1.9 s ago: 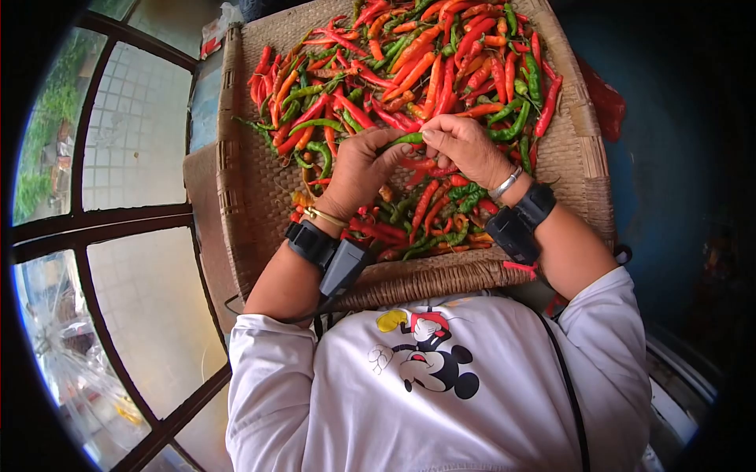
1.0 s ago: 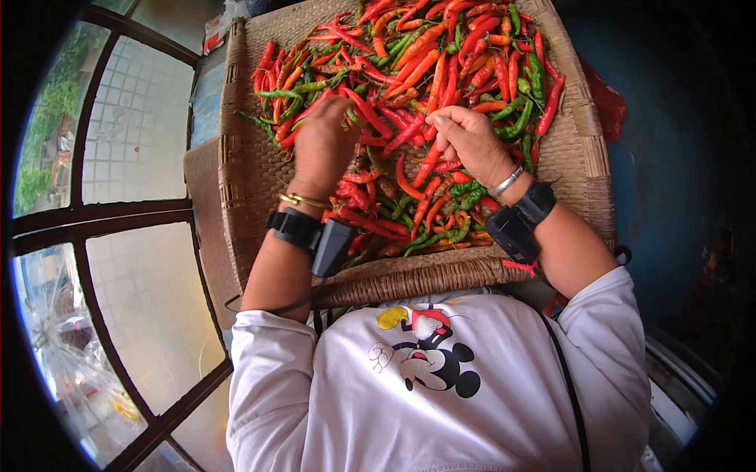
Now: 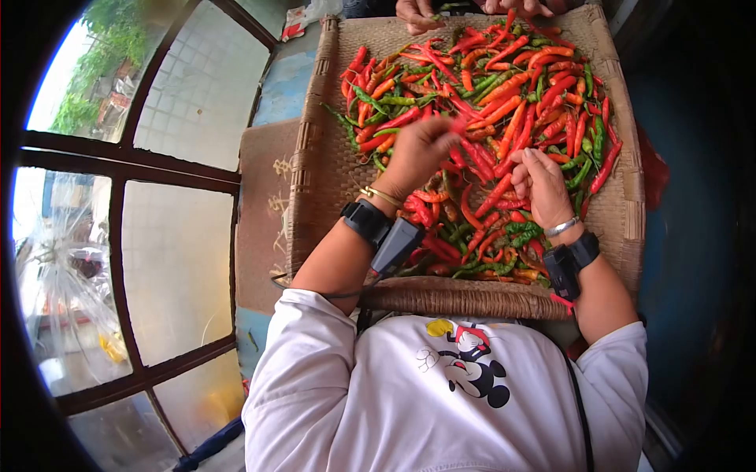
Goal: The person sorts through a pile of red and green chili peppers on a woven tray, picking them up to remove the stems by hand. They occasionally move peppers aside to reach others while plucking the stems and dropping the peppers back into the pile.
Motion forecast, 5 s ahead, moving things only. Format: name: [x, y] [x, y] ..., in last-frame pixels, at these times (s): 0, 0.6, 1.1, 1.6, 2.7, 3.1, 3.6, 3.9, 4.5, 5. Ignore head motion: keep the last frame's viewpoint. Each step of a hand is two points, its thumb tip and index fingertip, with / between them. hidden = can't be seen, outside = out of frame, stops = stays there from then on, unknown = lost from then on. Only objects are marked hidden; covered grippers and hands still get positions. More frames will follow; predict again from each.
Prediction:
orange-red chili pepper: [494, 195] [501, 189] [509, 185] [457, 99] [416, 93] stops
red chili pepper: hidden hidden hidden hidden [502, 169] [509, 170] [399, 95] [422, 99] stops
red chili pepper: hidden hidden hidden hidden hidden [518, 150] [518, 150] [509, 151] [490, 149] [474, 144]
left hand: [456, 137]/[459, 131] [491, 213]/[484, 197] [497, 200]/[495, 192] [456, 121]/[457, 113] [491, 181]/[496, 157] [488, 191]/[489, 171] [448, 130]/[438, 108] [494, 185]/[493, 160] [497, 171]/[498, 171] [451, 123]/[466, 131]
right hand: [529, 149]/[512, 156] [524, 153]/[511, 159] [514, 158]/[507, 158] [526, 150]/[508, 162] [498, 174]/[499, 169] [524, 153]/[515, 160] [525, 151]/[514, 153] [510, 162]/[508, 153] [498, 172]/[494, 177] [489, 191]/[485, 184]

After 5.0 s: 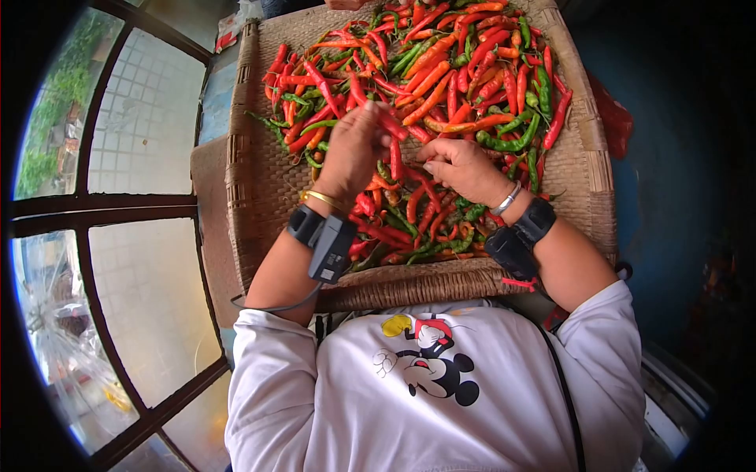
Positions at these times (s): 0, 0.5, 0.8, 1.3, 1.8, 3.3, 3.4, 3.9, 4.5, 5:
red chili pepper: [390, 122] [323, 93] [323, 93] [323, 93] [323, 93] [323, 93] [323, 93] [323, 93] [323, 93] hidden
red chili pepper: hidden hidden hidden [429, 163] [414, 162] [389, 122] [394, 128] [403, 121] [334, 74] [366, 66]
left hand: [368, 104]/[388, 109] [419, 164]/[419, 153] [412, 187]/[420, 170] [411, 166]/[412, 151] [425, 170]/[418, 159] [390, 153]/[377, 141] [397, 159]/[383, 144] [414, 143]/[413, 147] [325, 88]/[325, 80] [428, 174]/[431, 160]
right hand: [426, 168]/[421, 160] [431, 153]/[424, 151] [431, 153]/[425, 153] [429, 147]/[427, 156] [423, 161]/[424, 162] [429, 153]/[423, 153] [429, 155]/[423, 154] [417, 171]/[422, 174] [418, 176]/[421, 178] [451, 130]/[449, 117]

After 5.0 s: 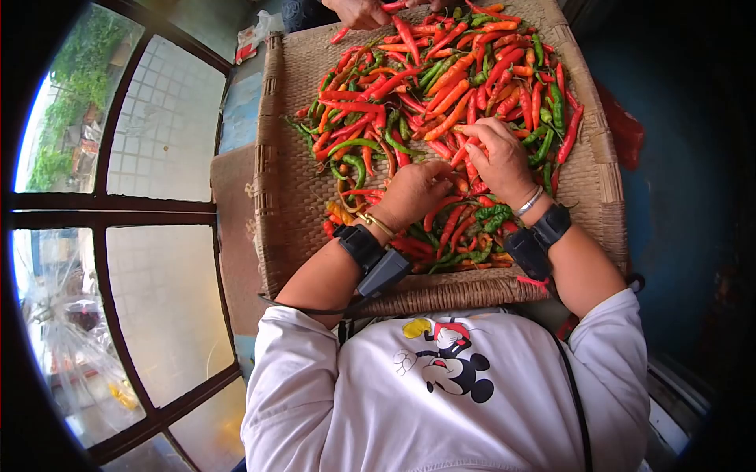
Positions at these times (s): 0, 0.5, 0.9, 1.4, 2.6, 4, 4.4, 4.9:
orange-red chili pepper: [463, 151] [461, 152] [459, 158] [434, 161] [363, 100] hidden hidden hidden
red chili pepper: hidden hidden hidden hidden hidden [461, 158] [480, 155] [458, 176]
left hand: [450, 188]/[452, 174] [448, 188]/[452, 178] [448, 186]/[449, 172] [440, 164]/[442, 149] [366, 105]/[376, 97] [439, 167]/[444, 160] [467, 164]/[475, 154] [467, 179]/[467, 158]
right hand: [471, 145]/[469, 133] [476, 142]/[478, 124] [474, 150]/[475, 144] [452, 162]/[448, 157] [450, 172]/[448, 168] [485, 150]/[481, 133] [488, 141]/[488, 136] [459, 157]/[462, 158]

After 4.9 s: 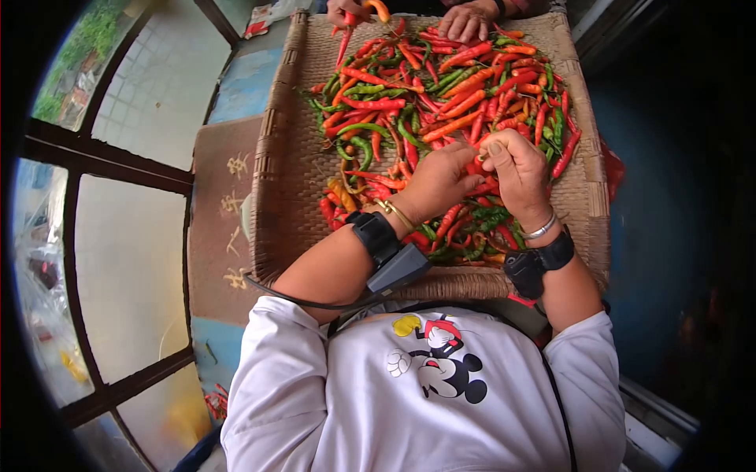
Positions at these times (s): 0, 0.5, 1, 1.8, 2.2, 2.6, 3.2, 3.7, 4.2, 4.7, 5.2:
red chili pepper: [477, 164] [477, 157] [393, 86] hidden hidden hidden hidden hidden hidden hidden hidden
large orange-red chili pepper: hidden hidden hidden [459, 154] [468, 134] [446, 99] hidden hidden hidden hidden hidden
red chili pepper: hidden hidden hidden hidden hidden hidden hidden [489, 164] [486, 150] [409, 77] hidden
left hand: [482, 171]/[485, 151] [475, 173]/[471, 166] [417, 94]/[403, 85] [466, 162]/[466, 155] [441, 119]/[444, 120] [403, 94]/[411, 98] [467, 156]/[470, 160] [470, 156]/[469, 140] [480, 171]/[477, 174] [400, 88]/[417, 99] [463, 154]/[466, 159]
right hand: [487, 144]/[487, 147] [480, 142]/[477, 145] [518, 125]/[517, 127] [473, 152]/[471, 145] [477, 146]/[483, 130] [502, 130]/[503, 112] [517, 132]/[520, 124] [496, 143]/[494, 133] [486, 143]/[484, 132] [501, 131]/[499, 127] [508, 143]/[502, 138]

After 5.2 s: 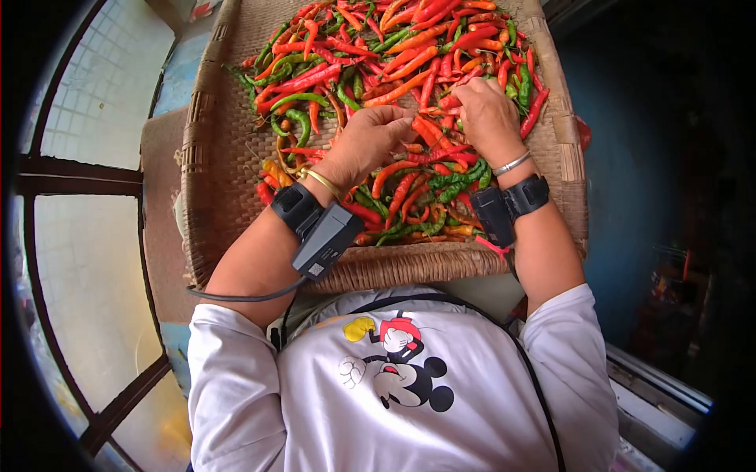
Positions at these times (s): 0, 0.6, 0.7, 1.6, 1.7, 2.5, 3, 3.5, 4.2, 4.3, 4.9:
orange chili pepper: hidden hidden hidden hidden hidden [438, 107] [436, 127] [332, 49] stops
orange-red chili pepper: hidden hidden hidden hidden hidden hidden hidden [431, 108] [421, 114] [426, 112] [288, 18]
left hand: [412, 117]/[415, 122] [418, 133]/[419, 134] [417, 133]/[419, 134] [430, 131]/[427, 141] [426, 118]/[424, 133] [417, 128]/[418, 125] [424, 141]/[419, 131] [345, 63]/[355, 66] [409, 120]/[406, 100] [411, 111]/[412, 102] [322, 48]/[335, 48]
right hand: [465, 103]/[458, 97] [464, 118]/[468, 97] [465, 114]/[466, 95] [435, 104]/[425, 102] [446, 94]/[436, 92] [450, 113]/[458, 114] [447, 97]/[440, 120] [445, 109]/[447, 93] [434, 119]/[435, 111] [435, 113]/[433, 103] [459, 117]/[469, 110]

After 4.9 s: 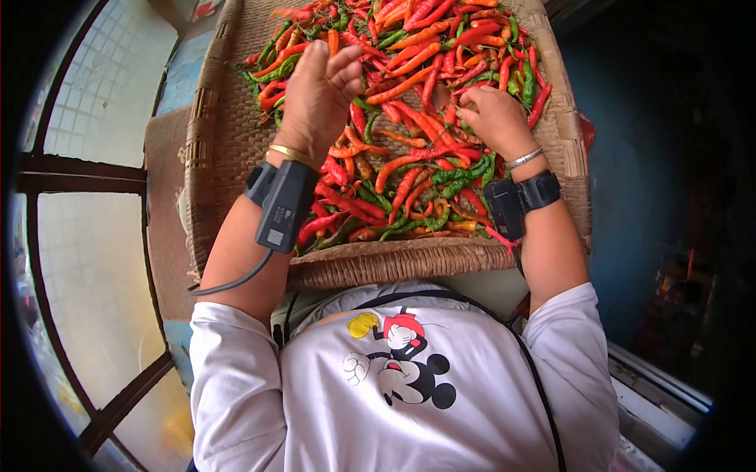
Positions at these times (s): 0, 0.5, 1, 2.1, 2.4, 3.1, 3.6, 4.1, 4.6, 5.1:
curved green chili pepper: hidden hidden [430, 122] [330, 40] stops
orange-red chili pepper: hidden hidden hidden hidden hidden [447, 130] [432, 123] [336, 47] stops
left hand: [325, 44]/[337, 44] [408, 104]/[414, 109] [437, 134]/[436, 130] [420, 163]/[422, 147] [426, 168]/[430, 150] [448, 143]/[444, 134] [435, 138]/[431, 125] [357, 59]/[365, 59] [418, 184]/[415, 170] [420, 113]/[418, 117]
right hand: [462, 112]/[472, 106] [465, 119]/[467, 114] [430, 108]/[433, 101] [444, 137]/[445, 136] [445, 109]/[453, 109] [462, 86]/[461, 84] [456, 90]/[447, 109] [423, 144]/[431, 138] [447, 130]/[455, 131] [449, 96]/[449, 100]

